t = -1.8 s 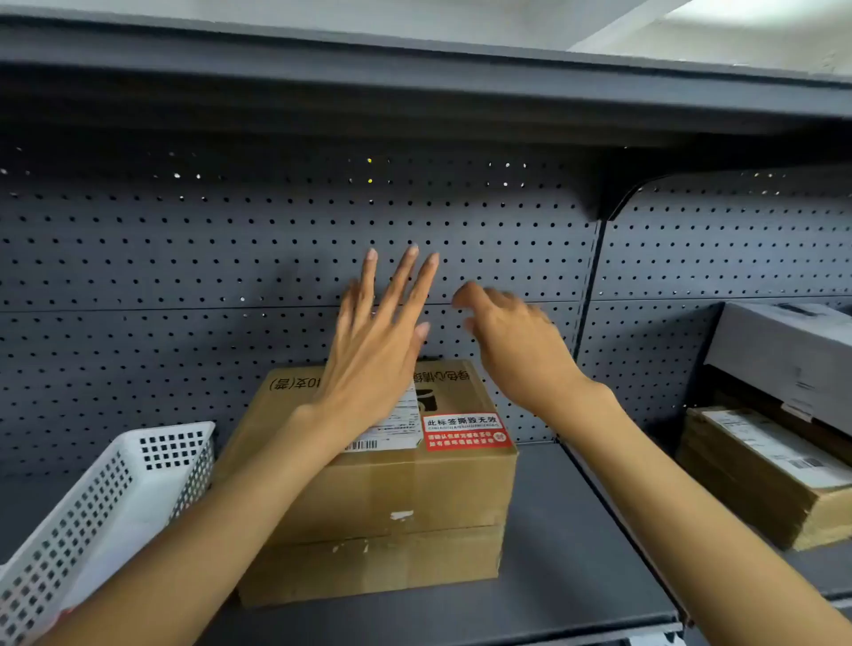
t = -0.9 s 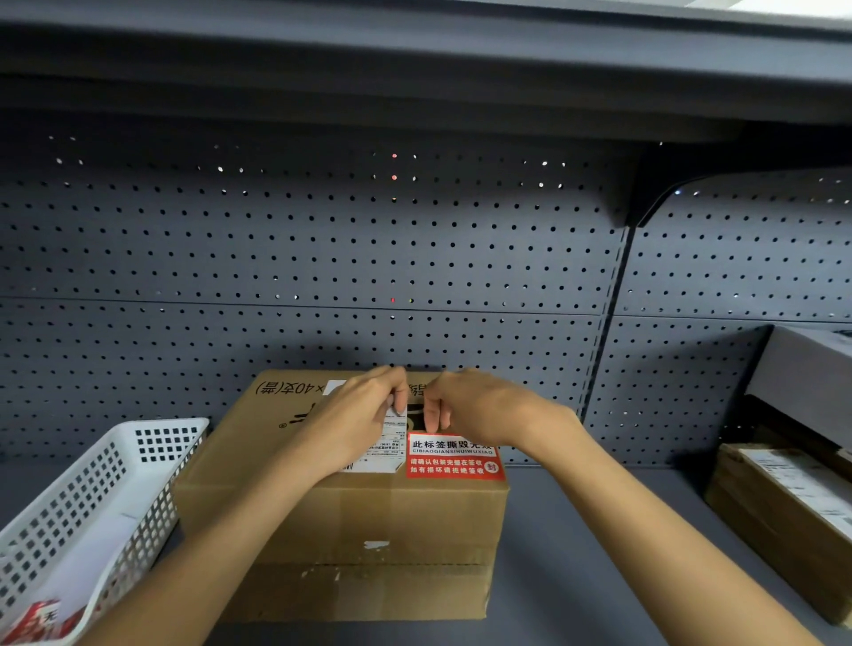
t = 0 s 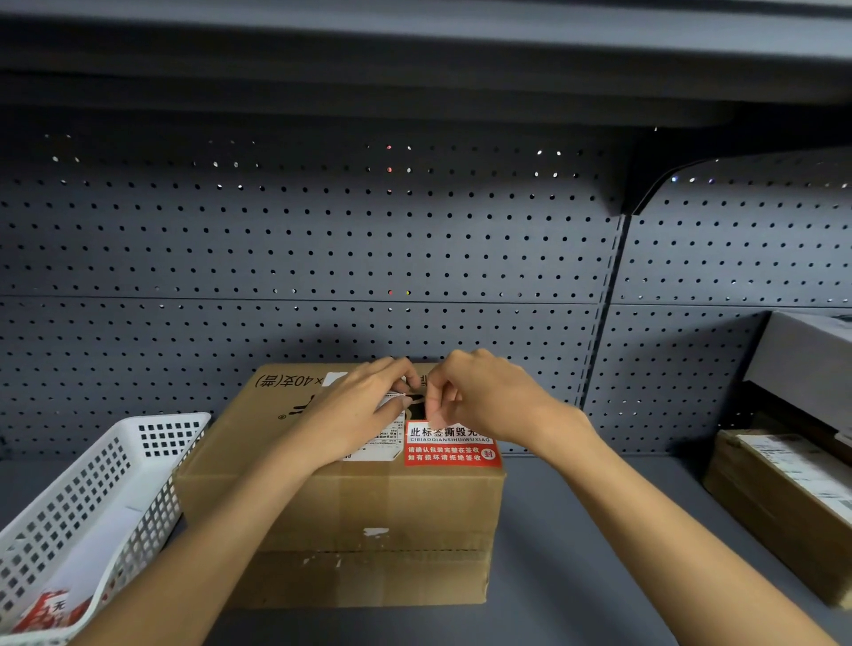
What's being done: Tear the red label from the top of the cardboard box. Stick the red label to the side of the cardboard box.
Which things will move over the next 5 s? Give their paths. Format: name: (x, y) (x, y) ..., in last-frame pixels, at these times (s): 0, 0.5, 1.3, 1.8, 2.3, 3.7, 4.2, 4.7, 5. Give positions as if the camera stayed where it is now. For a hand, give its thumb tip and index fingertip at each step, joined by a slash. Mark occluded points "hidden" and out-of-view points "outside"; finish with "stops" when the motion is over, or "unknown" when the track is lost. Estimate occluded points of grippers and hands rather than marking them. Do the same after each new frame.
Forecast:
red and white label: (451, 445) (450, 445) (451, 443) (452, 443) (452, 441) (380, 485) (336, 629) (341, 586) (340, 587)
left hand: (409, 397)/(416, 389) (408, 396)/(416, 390) (410, 396)/(419, 390) (411, 395)/(420, 392) (410, 395)/(418, 392) (355, 438)/(347, 439) (306, 587)/(310, 592) (315, 556)/(310, 558) (319, 551)/(306, 553)
right hand: (446, 406)/(433, 424) (440, 400)/(434, 400) (461, 406)/(438, 420) (450, 410)/(440, 417) (445, 409)/(440, 413) (406, 437)/(375, 437) (379, 598)/(388, 553) (395, 547)/(414, 558) (392, 541)/(412, 556)

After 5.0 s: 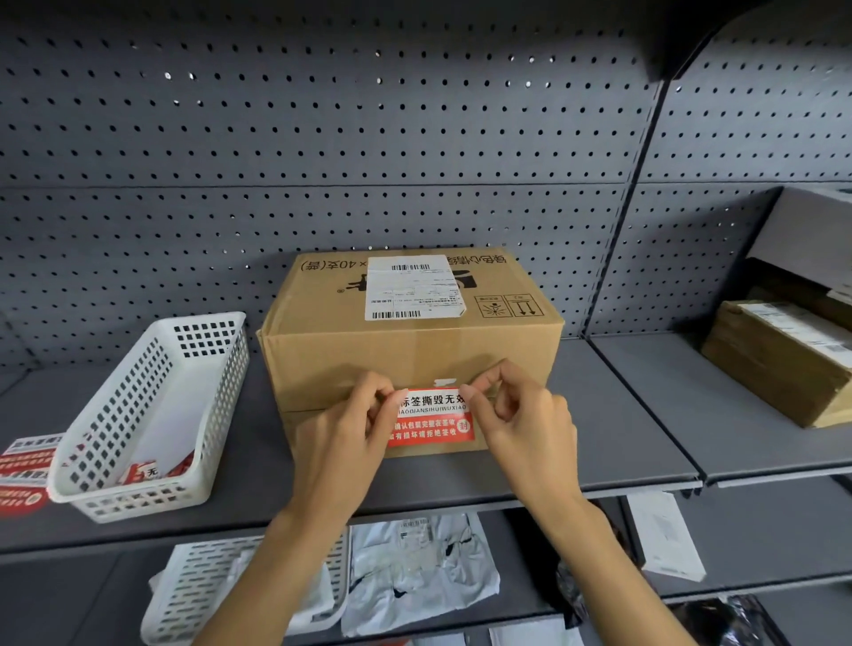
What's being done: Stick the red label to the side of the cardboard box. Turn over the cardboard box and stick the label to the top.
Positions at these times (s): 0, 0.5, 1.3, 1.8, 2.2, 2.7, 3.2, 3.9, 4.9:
red and white label: (430, 418) (427, 406) (423, 394) (423, 396) (423, 396) (422, 333) (411, 293) (414, 275) (401, 270)
left hand: (404, 395)/(390, 399) (403, 387)/(386, 396) (398, 377)/(372, 391) (370, 374)/(342, 377) (337, 374)/(268, 315) (315, 297)/(242, 223) (325, 267)/(306, 230) (410, 293)/(405, 254) (362, 287)/(376, 292)
right hand: (465, 386)/(482, 398) (463, 379)/(477, 395) (459, 370)/(476, 389) (487, 369)/(516, 384) (515, 360)/(542, 324) (512, 291)/(575, 230) (485, 272)/(476, 214) (404, 288)/(403, 268) (446, 295)/(435, 285)

